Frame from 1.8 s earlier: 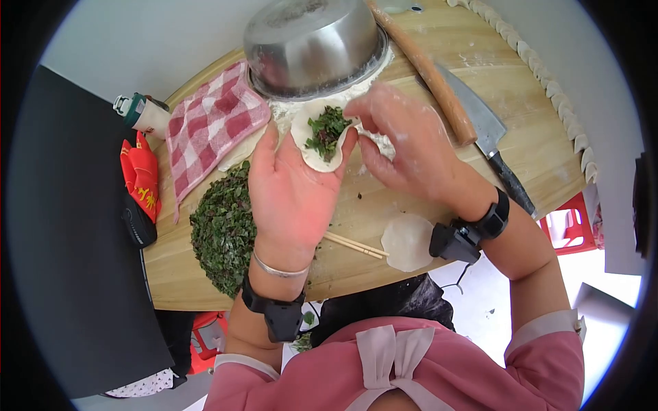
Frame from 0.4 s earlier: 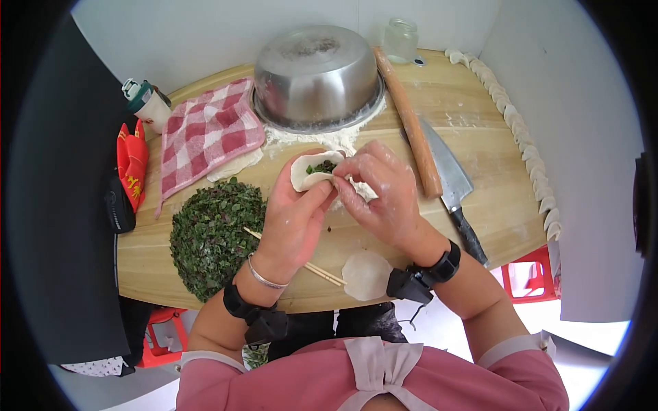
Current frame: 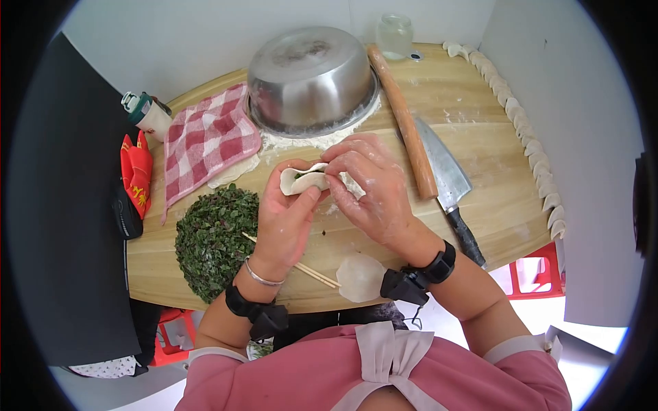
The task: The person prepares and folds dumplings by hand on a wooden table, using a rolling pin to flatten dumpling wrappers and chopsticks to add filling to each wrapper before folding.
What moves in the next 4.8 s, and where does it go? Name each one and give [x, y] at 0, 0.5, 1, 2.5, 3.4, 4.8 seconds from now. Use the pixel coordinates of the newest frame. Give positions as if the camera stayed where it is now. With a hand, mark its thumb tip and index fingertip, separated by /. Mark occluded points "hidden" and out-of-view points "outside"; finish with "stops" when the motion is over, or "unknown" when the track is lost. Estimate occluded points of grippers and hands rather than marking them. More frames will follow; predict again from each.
dumpling with green filling: [305, 180] [311, 189] [314, 187] [300, 196] [310, 206] [310, 210]
left hand: [317, 187]/[308, 162] [324, 192]/[316, 168] [311, 186]/[311, 167] [299, 194]/[294, 176] [312, 206]/[311, 187] [307, 212]/[309, 191]
right hand: [334, 176]/[337, 168] [337, 183]/[345, 179] [327, 199]/[343, 178] [322, 225]/[344, 212] [319, 228]/[351, 217] [324, 217]/[340, 210]

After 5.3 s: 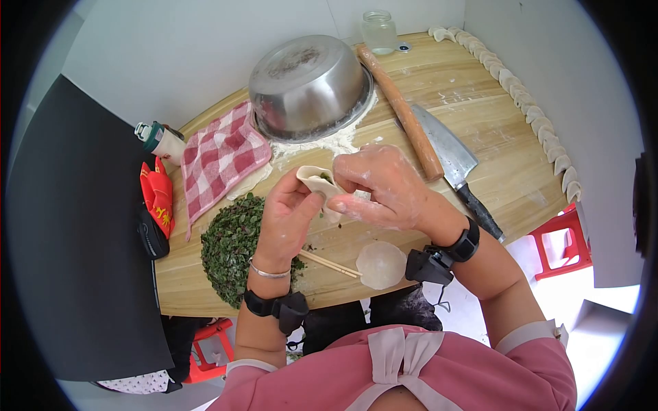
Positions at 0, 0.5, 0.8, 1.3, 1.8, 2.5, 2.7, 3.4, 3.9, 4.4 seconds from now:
dumpling with green filling: [324, 190] [327, 198] [324, 199] [327, 201] [334, 204] [339, 208] [339, 208] [340, 210] [337, 209] [330, 200]
left hand: [320, 195]/[323, 173] [323, 189]/[324, 169] [318, 191]/[318, 179] [318, 186]/[325, 177] [332, 194]/[337, 183] [337, 197]/[343, 192] [336, 196]/[340, 193] [339, 197]/[344, 191] [337, 195]/[342, 187] [326, 185]/[331, 174]
right hand: [334, 204]/[355, 192] [329, 188]/[346, 184] [331, 206]/[352, 193] [337, 188]/[342, 180] [334, 188]/[348, 180] [332, 187]/[357, 185] [335, 180]/[348, 177] [335, 185]/[347, 182] [333, 183]/[346, 183] [332, 172]/[340, 178]

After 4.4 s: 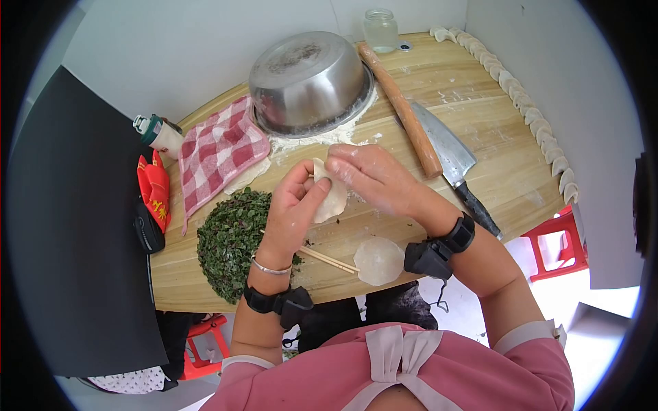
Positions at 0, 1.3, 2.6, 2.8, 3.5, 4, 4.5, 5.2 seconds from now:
dumpling with green filling: [330, 194] [324, 190] [317, 176] [314, 170] [313, 165] [321, 175] [325, 175] [329, 175]
left hand: [326, 179]/[331, 169] [324, 183]/[330, 178] [311, 171]/[321, 163] [322, 171]/[323, 156] [310, 172]/[301, 151] [318, 179]/[311, 156] [323, 178]/[315, 150] [315, 170]/[328, 164]
right hand: [333, 166]/[340, 172] [331, 173]/[339, 174] [334, 165]/[346, 170] [332, 160]/[345, 165] [337, 154]/[346, 162] [337, 165]/[334, 157] [336, 165]/[338, 158] [338, 161]/[341, 155]

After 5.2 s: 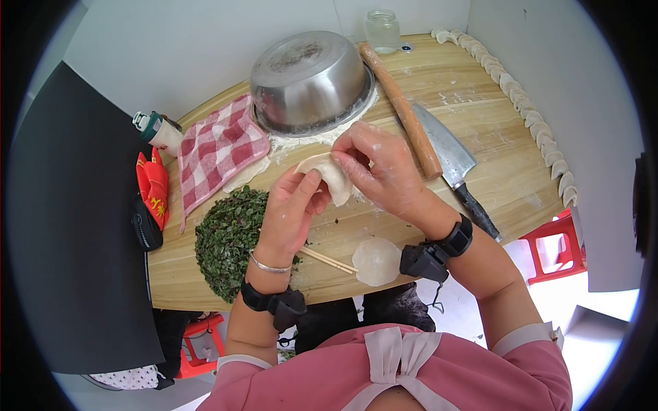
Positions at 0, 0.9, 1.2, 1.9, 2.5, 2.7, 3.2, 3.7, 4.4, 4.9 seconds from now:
dumpling with green filling: [329, 175] [347, 219] [342, 205] [328, 188] [327, 187] [324, 180] [321, 174] [309, 164] [327, 171] [327, 158]
left hand: [316, 169]/[329, 164] [345, 202]/[357, 198] [338, 192]/[350, 185] [315, 174]/[326, 163] [323, 176]/[330, 171] [319, 175]/[325, 169] [313, 170]/[324, 165] [295, 160]/[312, 154] [306, 164]/[310, 157] [303, 165]/[311, 170]
right hand: [338, 160]/[341, 155] [336, 185]/[358, 184] [337, 167]/[348, 178] [332, 167]/[344, 172] [332, 172]/[343, 174] [335, 169]/[345, 174] [336, 166]/[344, 175] [334, 161]/[343, 166] [329, 189]/[327, 153] [335, 165]/[337, 141]

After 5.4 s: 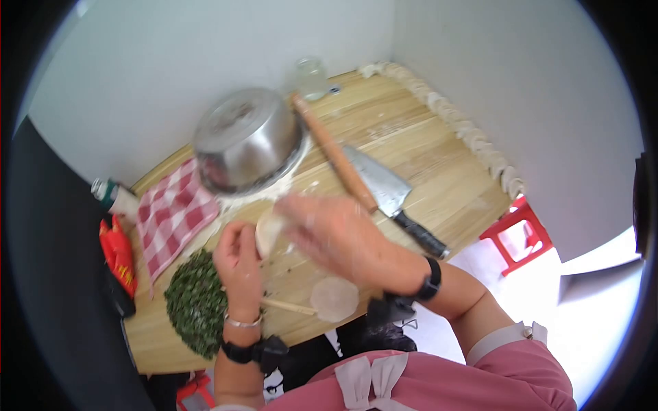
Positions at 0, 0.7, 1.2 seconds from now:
dumpling with green filling: [268, 230] [383, 76] [373, 73]
right hand: [292, 233]/[285, 210] [389, 75]/[387, 70] [381, 72]/[379, 70]

